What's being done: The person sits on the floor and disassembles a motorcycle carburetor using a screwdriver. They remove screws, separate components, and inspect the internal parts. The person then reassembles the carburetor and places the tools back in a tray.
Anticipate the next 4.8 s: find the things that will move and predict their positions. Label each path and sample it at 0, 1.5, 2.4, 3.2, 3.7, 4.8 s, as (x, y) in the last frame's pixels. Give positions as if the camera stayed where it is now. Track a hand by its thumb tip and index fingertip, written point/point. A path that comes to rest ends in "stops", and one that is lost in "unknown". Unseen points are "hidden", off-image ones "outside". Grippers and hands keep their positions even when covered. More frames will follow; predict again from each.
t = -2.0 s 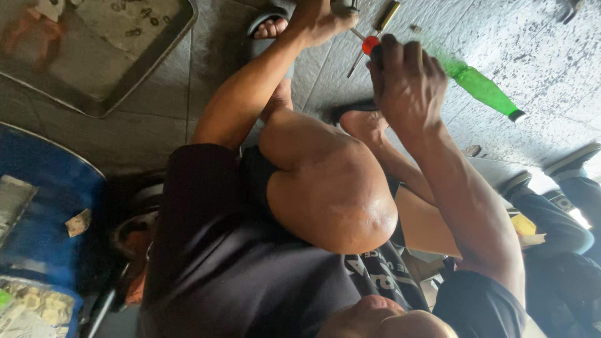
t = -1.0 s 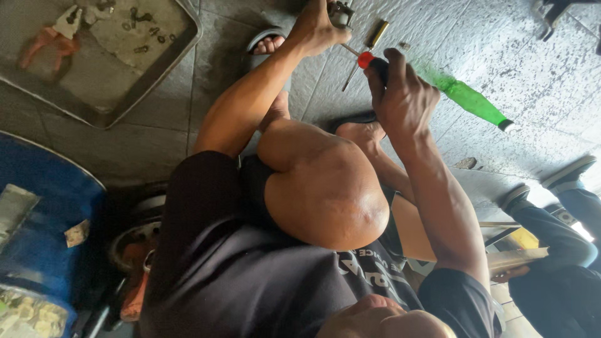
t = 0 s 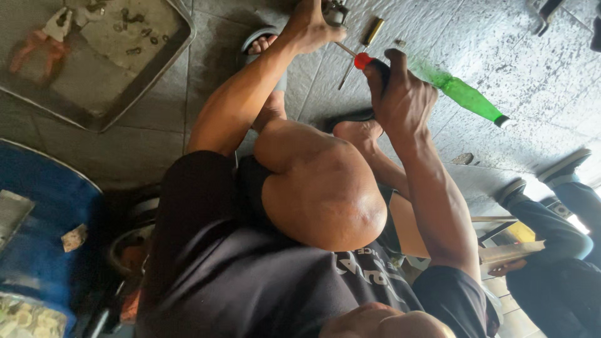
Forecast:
red and black screwdriver: (362, 61) (367, 62) (361, 62) (374, 33) (373, 29) (370, 29)
right hand: (370, 73)/(390, 43) (375, 77)/(393, 51) (365, 78)/(372, 50) (382, 53)/(390, 33) (382, 49)/(383, 30) (370, 41)/(391, 9)

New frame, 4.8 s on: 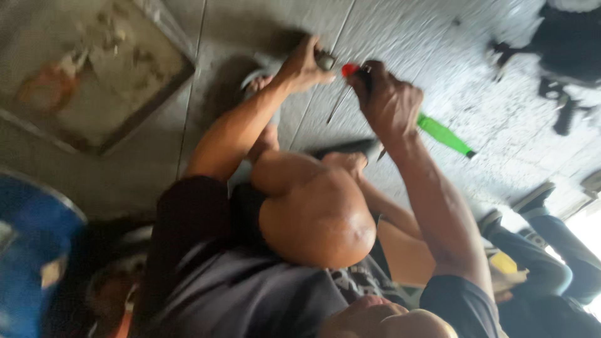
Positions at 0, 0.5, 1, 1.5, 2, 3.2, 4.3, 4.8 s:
small metal carburetor: (324, 60) (322, 54) (322, 57) (321, 59) (320, 59) (315, 52) (316, 47) (325, 57)
left hand: (333, 78)/(320, 49) (333, 72)/(320, 43) (333, 75)/(320, 47) (332, 78)/(319, 48) (333, 79)/(319, 46) (331, 72)/(321, 34) (333, 69)/(324, 43) (334, 74)/(323, 45)
right hand: (350, 81)/(366, 56) (358, 71)/(374, 49) (357, 77)/(373, 58) (358, 74)/(374, 54) (356, 77)/(370, 58) (347, 68)/(365, 60) (346, 66)/(362, 54) (362, 72)/(376, 58)

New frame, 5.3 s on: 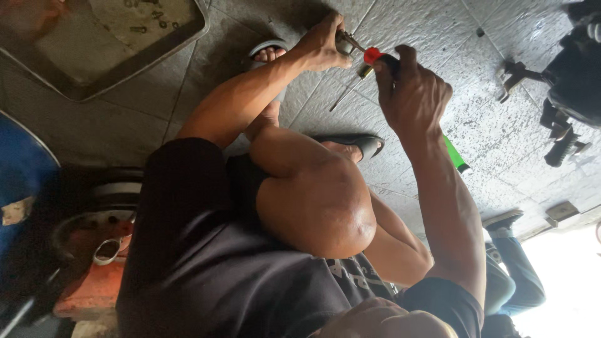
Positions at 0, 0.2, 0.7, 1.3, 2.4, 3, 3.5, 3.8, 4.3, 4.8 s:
left hand: (346, 64)/(339, 33) (349, 64)/(341, 31) (351, 65)/(343, 32) (350, 66)/(342, 33) (349, 67)/(340, 33) (348, 68)/(339, 34) (348, 67)/(340, 33) (348, 68)/(339, 34) (341, 69)/(334, 23) (339, 54)/(334, 21)
right hand: (377, 58)/(394, 49) (378, 57)/(397, 42) (380, 58)/(392, 48) (382, 64)/(392, 51) (378, 60)/(391, 47) (376, 64)/(387, 43) (373, 66)/(390, 36) (373, 66)/(385, 42) (375, 69)/(380, 56) (344, 58)/(351, 37)

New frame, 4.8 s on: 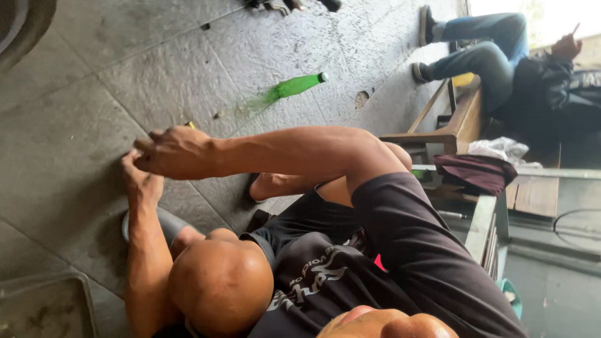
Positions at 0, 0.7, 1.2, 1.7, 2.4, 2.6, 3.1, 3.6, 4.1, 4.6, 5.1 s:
red and black screwdriver: hidden hidden (166, 112) (558, 181) (252, 110) (212, 134) (194, 146) (184, 145) (163, 139) stops
small metal carburetor: hidden hidden (143, 158) (139, 158) (153, 151) (157, 151) (165, 149) (164, 149) (161, 149) (158, 150) (155, 150)
left hand: (167, 153)/(138, 147) (160, 151)/(146, 147) (163, 156)/(131, 147) (158, 159)/(123, 151) (168, 156)/(145, 138) (174, 147)/(149, 138) (169, 144)/(156, 142) (167, 145)/(156, 143) (162, 140)/(150, 133) (157, 141)/(149, 138) (153, 144)/(147, 140)
right hand: (154, 164)/(137, 153) (152, 164)/(138, 154) (195, 124)/(185, 102) (491, 235)/(489, 206) (271, 124)/(265, 101) (232, 145)/(222, 124) (213, 153)/(197, 135) (206, 150)/(182, 134) (176, 142)/(169, 120) (171, 151)/(158, 128) (169, 150)/(157, 123)

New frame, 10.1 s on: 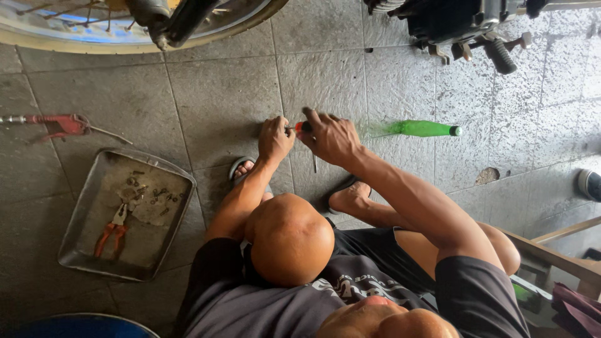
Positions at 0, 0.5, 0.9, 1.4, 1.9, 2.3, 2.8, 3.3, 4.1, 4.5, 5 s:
red and black screwdriver: (300, 127) (299, 128) (302, 129) (298, 130) (299, 133) (309, 128) (332, 155) (319, 148) (303, 136) (298, 130) hidden
left hand: (289, 128)/(285, 123) (290, 128)/(286, 122) (290, 127)/(286, 122) (290, 126)/(286, 121) (292, 129)/(288, 125) (297, 125)/(284, 121) (299, 143)/(278, 122) (297, 141)/(293, 134) (294, 137)/(290, 132) (291, 132)/(286, 127) (294, 126)/(288, 124)
right hand: (299, 135)/(305, 113) (300, 136)/(309, 122) (304, 132)/(309, 118) (311, 137)/(302, 123) (310, 137)/(299, 130) (318, 137)/(318, 122) (340, 166)/(342, 150) (326, 159)/(328, 143) (303, 139)/(313, 128) (300, 134)/(309, 124) (295, 137)/(303, 126)

